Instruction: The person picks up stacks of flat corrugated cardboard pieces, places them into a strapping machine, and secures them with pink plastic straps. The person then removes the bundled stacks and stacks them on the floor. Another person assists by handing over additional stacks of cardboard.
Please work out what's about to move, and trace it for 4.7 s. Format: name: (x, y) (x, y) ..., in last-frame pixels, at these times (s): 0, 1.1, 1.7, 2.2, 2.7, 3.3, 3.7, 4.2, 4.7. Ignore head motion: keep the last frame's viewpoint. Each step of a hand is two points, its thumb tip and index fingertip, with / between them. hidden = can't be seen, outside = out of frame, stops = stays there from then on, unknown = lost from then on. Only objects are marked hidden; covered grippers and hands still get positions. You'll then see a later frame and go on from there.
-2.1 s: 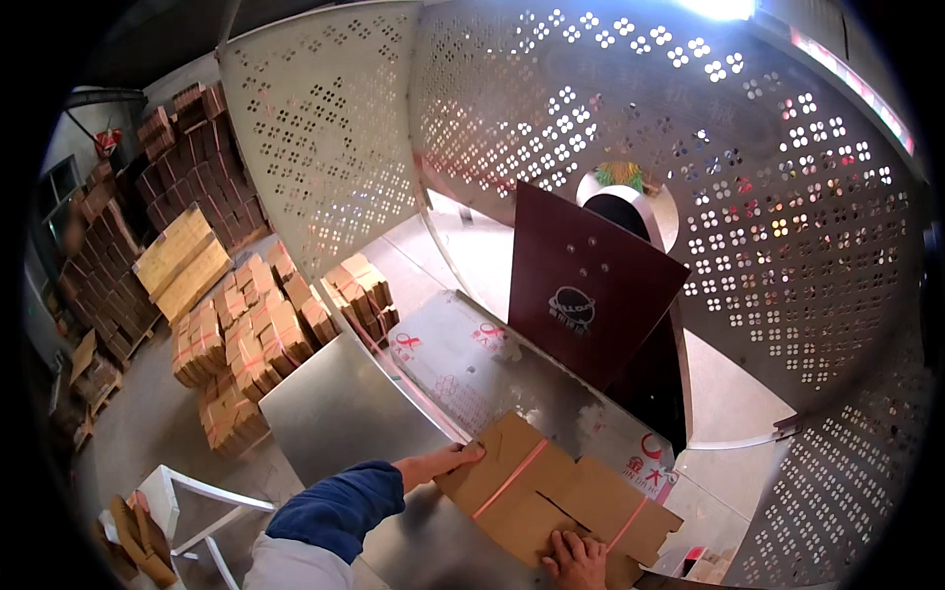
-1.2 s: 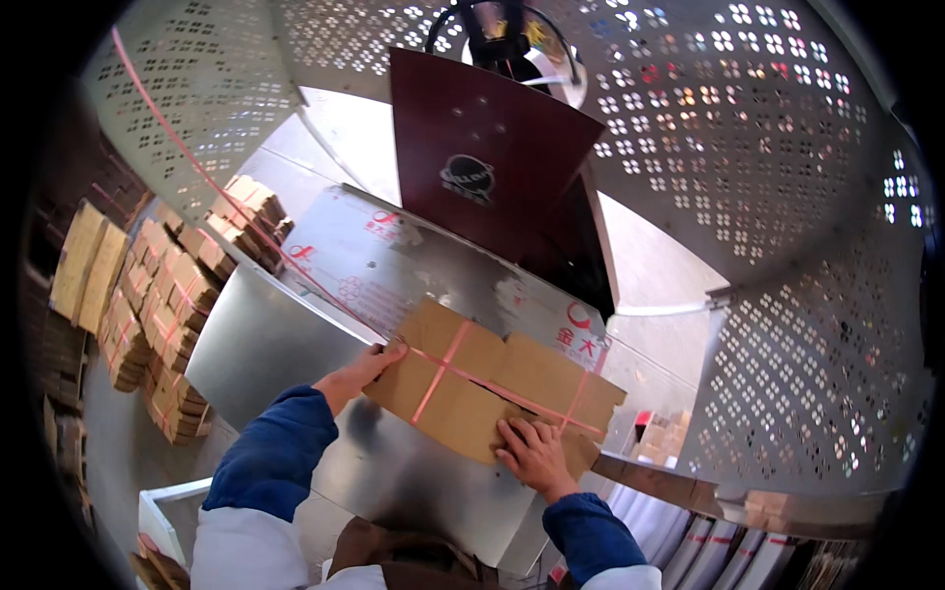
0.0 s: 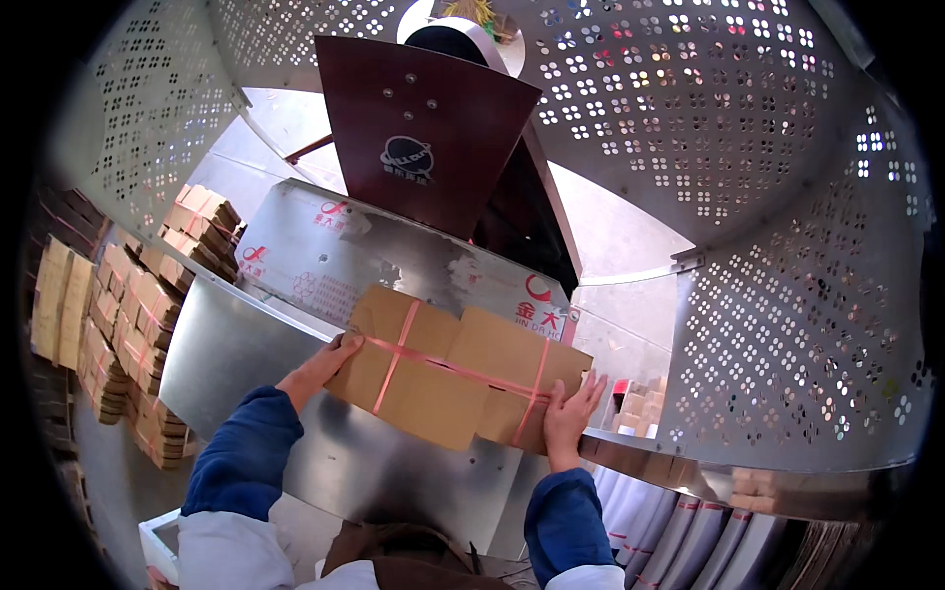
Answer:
strapped bundle of flat cardboard: (458, 372) (388, 428) (239, 379) (189, 354) (174, 342) stops
left hand: (362, 340)/(364, 339) (405, 496)/(392, 453) (232, 438)/(207, 393) (173, 438)/(142, 417) outside outside outside outside outside
right hand: (553, 384)/(589, 371) (495, 411)/(518, 383) (304, 339)/(318, 332) (213, 298)/(232, 275) (131, 508)/(119, 493) outside outside outside outside/(176, 587)

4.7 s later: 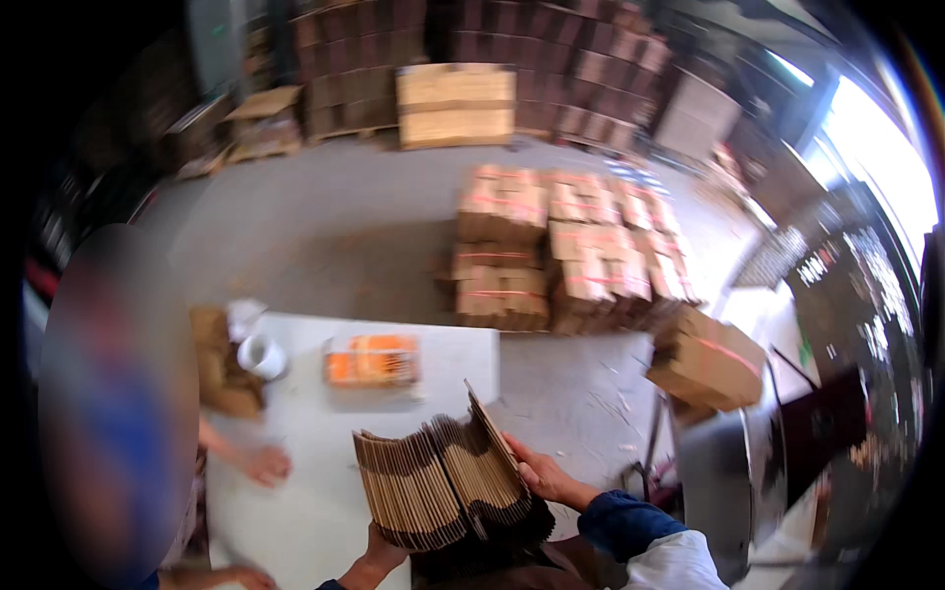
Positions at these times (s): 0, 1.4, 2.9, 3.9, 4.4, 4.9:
stack of flat brown cardboard pieces: (447, 481) (714, 519) (733, 541) (737, 556) (717, 564) (754, 544)
left hand: (431, 541)/(408, 505) (724, 496)/(709, 488) (743, 557)/(766, 536) (727, 570)/(732, 563) (720, 569)/(726, 561) (742, 562)/(753, 554)
right hand: (516, 467)/(508, 433) (728, 531)/(709, 543) (707, 573)/(695, 569) (791, 487)/(785, 488) (791, 491)/(787, 492) (778, 558)/(775, 555)

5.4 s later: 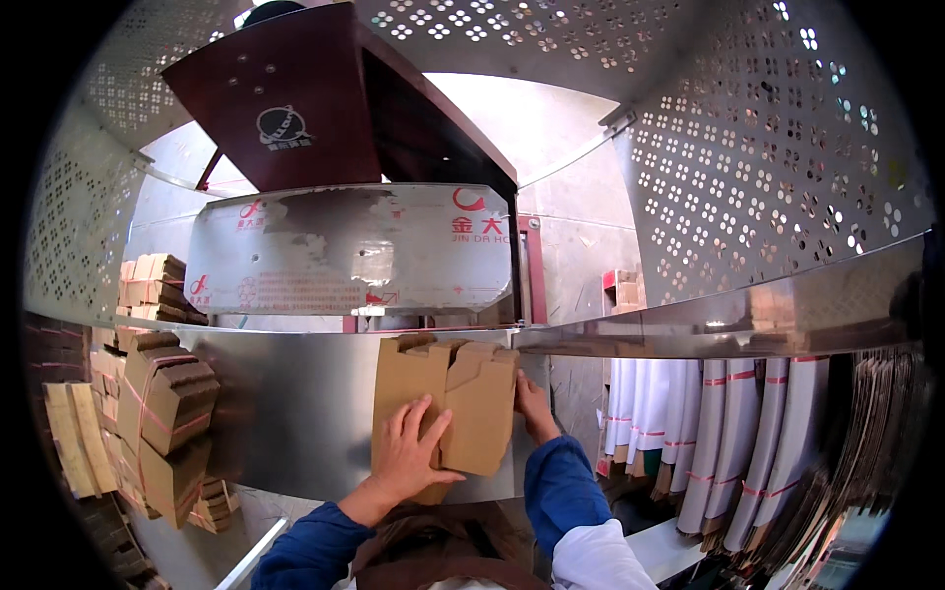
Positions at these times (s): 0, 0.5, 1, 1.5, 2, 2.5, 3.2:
stack of flat brown cardboard pieces: (444, 410) (393, 397) (476, 371) (475, 360) (481, 326) (481, 320) (489, 316)
left hand: (458, 478)/(445, 415) (367, 450)/(334, 385) (440, 417)/(408, 354) (441, 403)/(408, 354) (440, 370)/(409, 324) (444, 375)/(417, 326) (455, 372)/(426, 322)
right hand: (517, 373)/(509, 386) (449, 407)/(456, 377) (544, 404)/(537, 396) (497, 407)/(513, 401) (500, 379)/(520, 364) (504, 384)/(520, 364) (508, 379)/(528, 359)

